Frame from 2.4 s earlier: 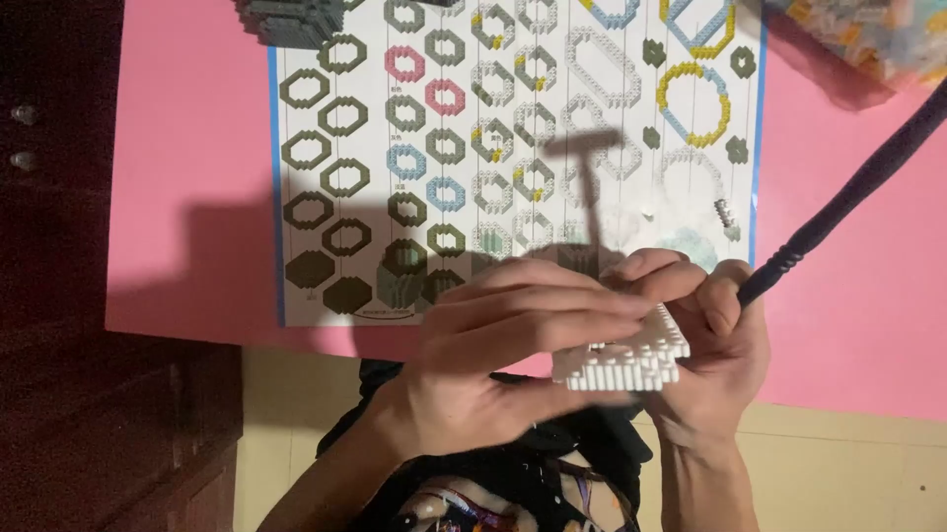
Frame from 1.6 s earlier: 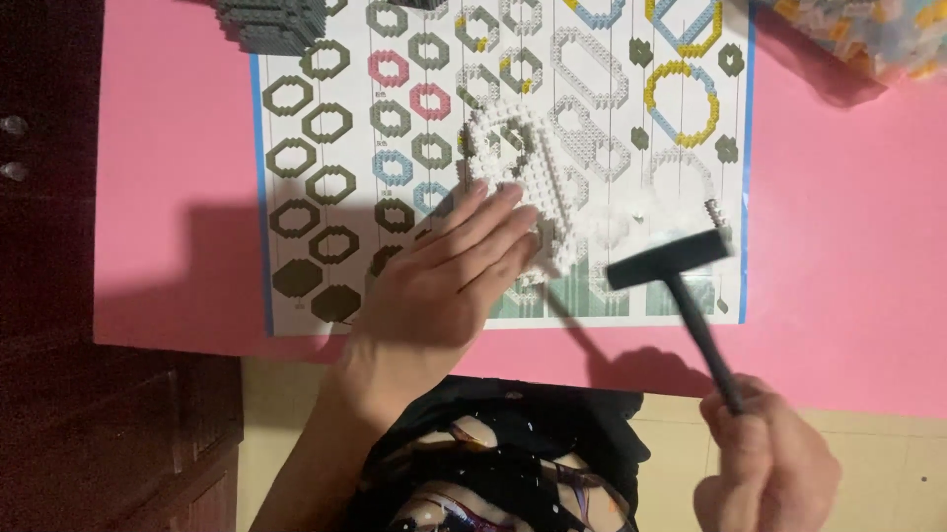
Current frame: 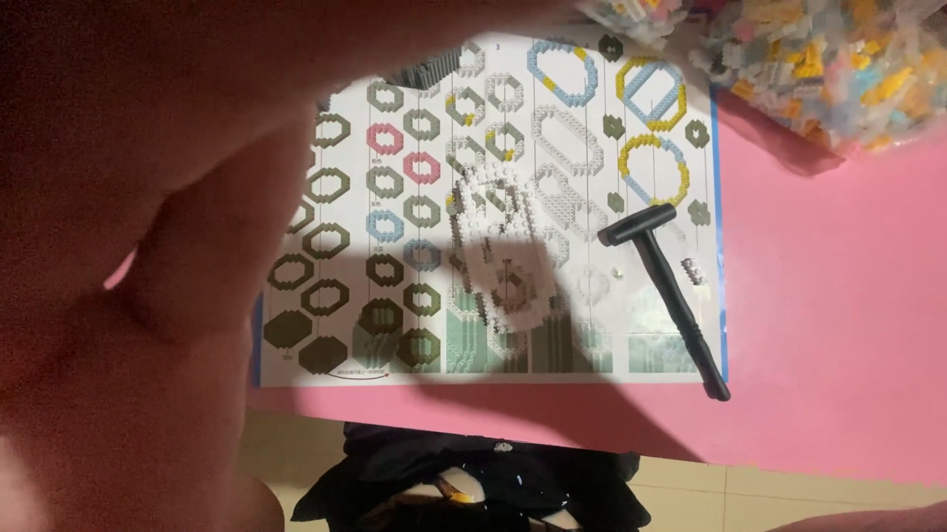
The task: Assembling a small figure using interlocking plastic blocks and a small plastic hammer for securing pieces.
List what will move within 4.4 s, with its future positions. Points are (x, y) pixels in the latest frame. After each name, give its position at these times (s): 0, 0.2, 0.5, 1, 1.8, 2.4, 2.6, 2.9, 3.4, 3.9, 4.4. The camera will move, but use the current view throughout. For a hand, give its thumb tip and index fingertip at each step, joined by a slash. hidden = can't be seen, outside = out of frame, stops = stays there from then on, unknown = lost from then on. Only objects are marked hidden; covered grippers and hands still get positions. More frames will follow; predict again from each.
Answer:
white oval block plate: (503, 248) (503, 248) (503, 248) (503, 248) (505, 251) (504, 261) (509, 251) (525, 247) (557, 321) (595, 362) (546, 331)
small black plastic hammer: (669, 288) (669, 288) (669, 288) (669, 288) (696, 367) (666, 392) (826, 314) (783, 276) (778, 286) (767, 281) (721, 309)

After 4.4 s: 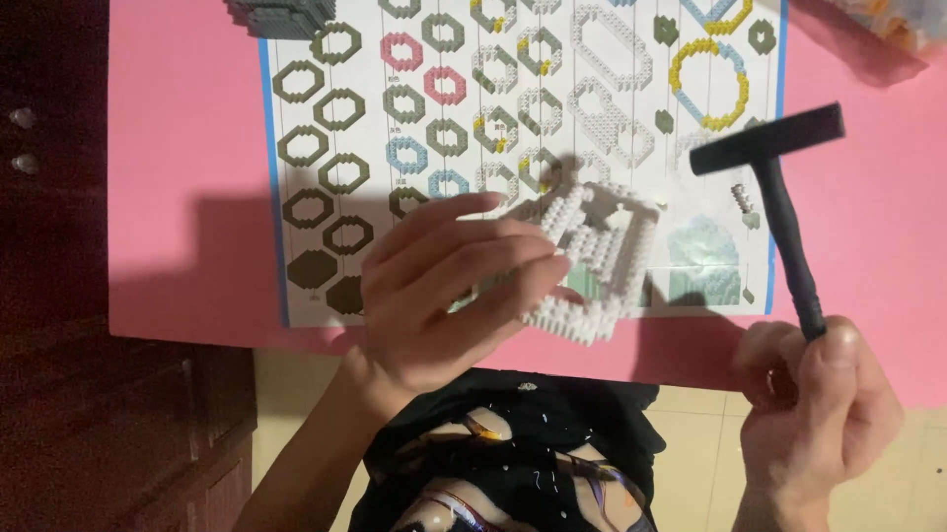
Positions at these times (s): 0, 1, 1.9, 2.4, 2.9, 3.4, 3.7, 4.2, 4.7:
white oval block plate: (589, 259) (613, 252) (714, 316) (680, 303) (609, 225) (603, 212) (604, 211) (605, 204) (600, 213)
small black plastic hammer: (784, 229) (918, 220) outside (942, 236) (935, 260) (671, 305) (625, 318) (655, 325) (609, 311)
left hand: (555, 268)/(563, 272) (567, 295)/(588, 242) (615, 299)/(628, 258) (619, 319)/(596, 310) (592, 238)/(598, 230) (556, 308)/(534, 189) (557, 312)/(526, 186) (553, 298)/(526, 188) (553, 292)/(529, 197)
right hand: (836, 335)/(813, 407) (620, 307)/(791, 248) (771, 328)/(847, 322) (729, 300)/(838, 310) outside/(856, 310) (736, 389)/(717, 397) (701, 392)/(692, 405) (694, 394)/(691, 415) (678, 385)/(673, 400)

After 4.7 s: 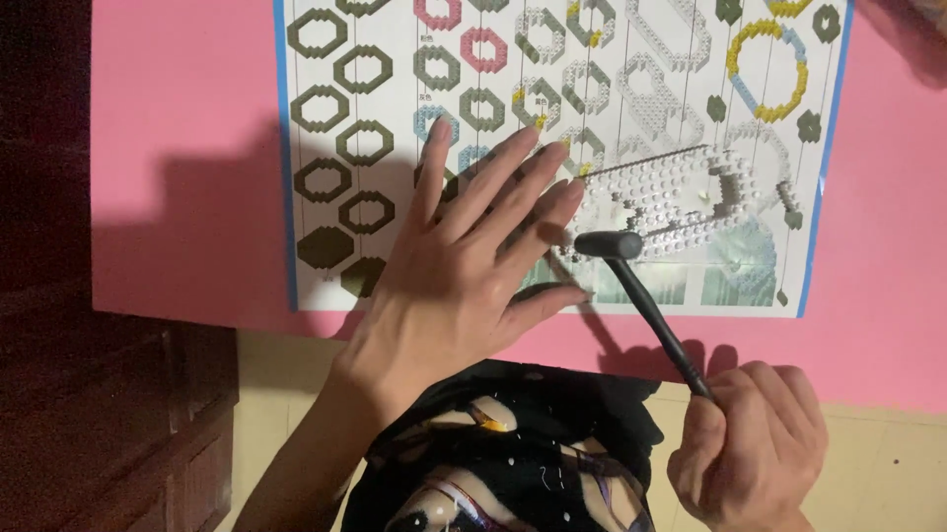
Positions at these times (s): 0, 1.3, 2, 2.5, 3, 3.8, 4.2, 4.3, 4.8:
white oval block plate: (654, 204) (659, 316) (769, 347) (717, 305) (646, 232) (800, 90) outside outside outside
small black plastic hammer: (648, 307) outside outside outside (850, 177) (852, 56) stops
left hand: (593, 286)/(578, 182) (661, 392)/(647, 328) (678, 347)/(687, 278) (630, 301)/(648, 292) (618, 194)/(659, 211) (728, 3)/(792, 31) (700, 6)/outside outside outside
right hand: (719, 389)/(708, 402) (677, 353)/(861, 338) (838, 405)/(906, 335) (918, 313)/(854, 307) (869, 253)/(915, 251) (942, 159)/(927, 87) (775, 6)/outside (731, 18)/outside (668, 119)/outside

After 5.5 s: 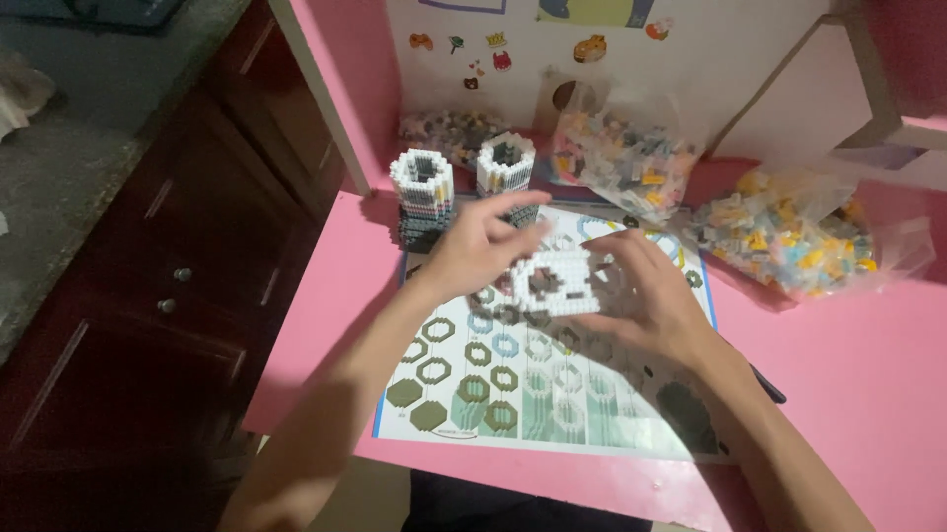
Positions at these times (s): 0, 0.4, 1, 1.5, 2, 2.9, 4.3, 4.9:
white oval block plate: (570, 282) (607, 262) (721, 226) (677, 233) (683, 230) (619, 223) (466, 171) (470, 169)
block leg with dark gray foot: (423, 198) (423, 198) (437, 190) (451, 189) (453, 217) (437, 196) (429, 224) (432, 225)
block leg with dark gray foot: (506, 174) (506, 174) (506, 174) (506, 174) (516, 178) (494, 215) stops
left hand: (545, 229)/(547, 198) (456, 181)/(382, 100) (490, 191)/(438, 135) (504, 171)/(452, 134) (533, 174)/(487, 132) (471, 205)/(420, 115) (445, 209)/(436, 148) (446, 214)/(429, 149)
right hand: (572, 321)/(588, 250) (598, 305)/(635, 241) (760, 234)/(705, 228) (653, 261)/(703, 222) (658, 263)/(711, 219) (605, 260)/(635, 194) (501, 202)/(499, 139) (509, 195)/(509, 147)

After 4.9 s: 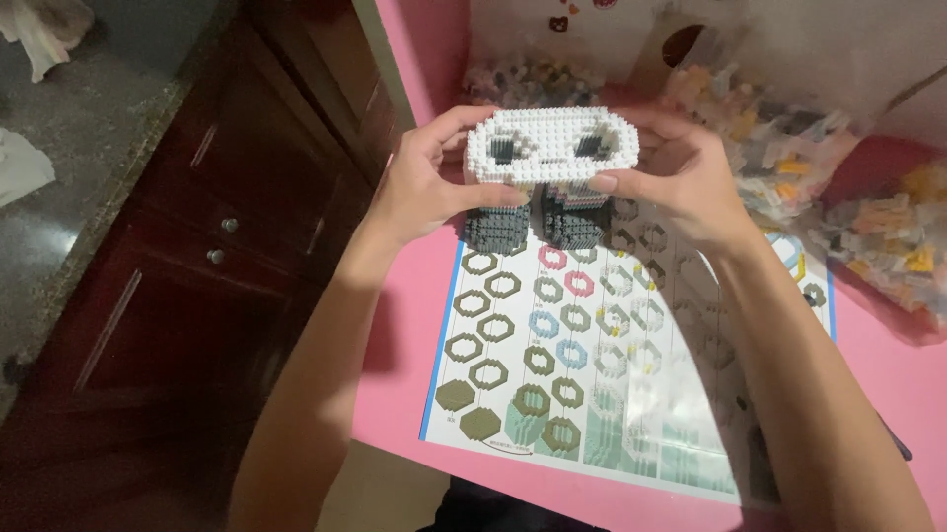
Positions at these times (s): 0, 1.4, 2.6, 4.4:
left hand: (518, 200)/(503, 115) (495, 137)/(510, 114) (511, 193)/(507, 136) (494, 200)/(482, 121)
right hand: (597, 179)/(602, 115) (591, 189)/(597, 116) (599, 183)/(602, 125) (828, 217)/(806, 117)

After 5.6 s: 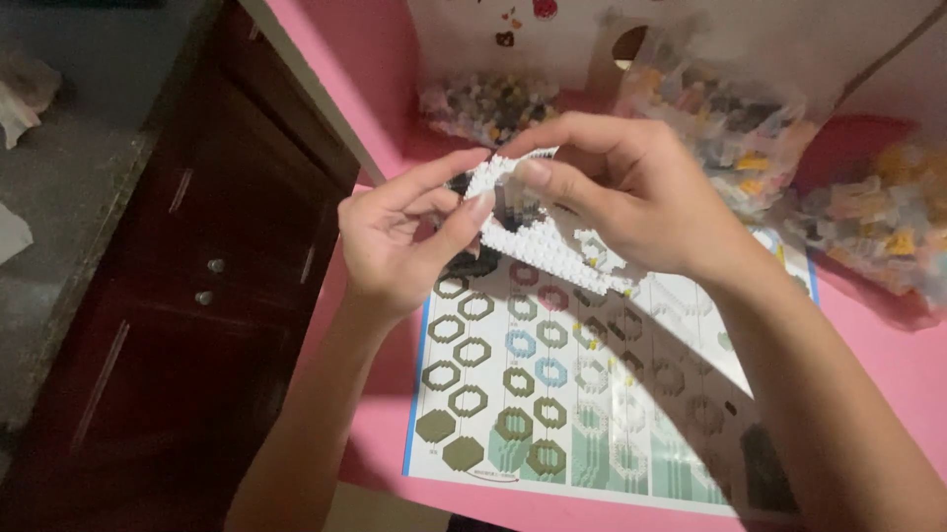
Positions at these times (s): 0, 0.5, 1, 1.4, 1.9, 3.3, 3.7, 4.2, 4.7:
white oval block plate: (540, 222) (481, 155) (490, 166) (491, 169) (495, 171) (493, 174) (488, 170) stops
block leg with dark gray foot: hidden (532, 229) (532, 229) (532, 229) (533, 232) (538, 239) (544, 234) stops
left hand: (487, 208)/(482, 156) (412, 143)/(404, 120) (448, 178)/(402, 136) (462, 237)/(438, 141) (462, 235)/(444, 156) (465, 222)/(444, 167) (448, 211)/(434, 161) stops
right hand: (524, 177)/(504, 168) (529, 206)/(529, 129) (538, 203)/(534, 135) (541, 200)/(532, 130) (543, 204)/(535, 132) (552, 212)/(541, 149) (545, 209)/(547, 154) (564, 202)/(557, 145) (563, 200)/(555, 144)

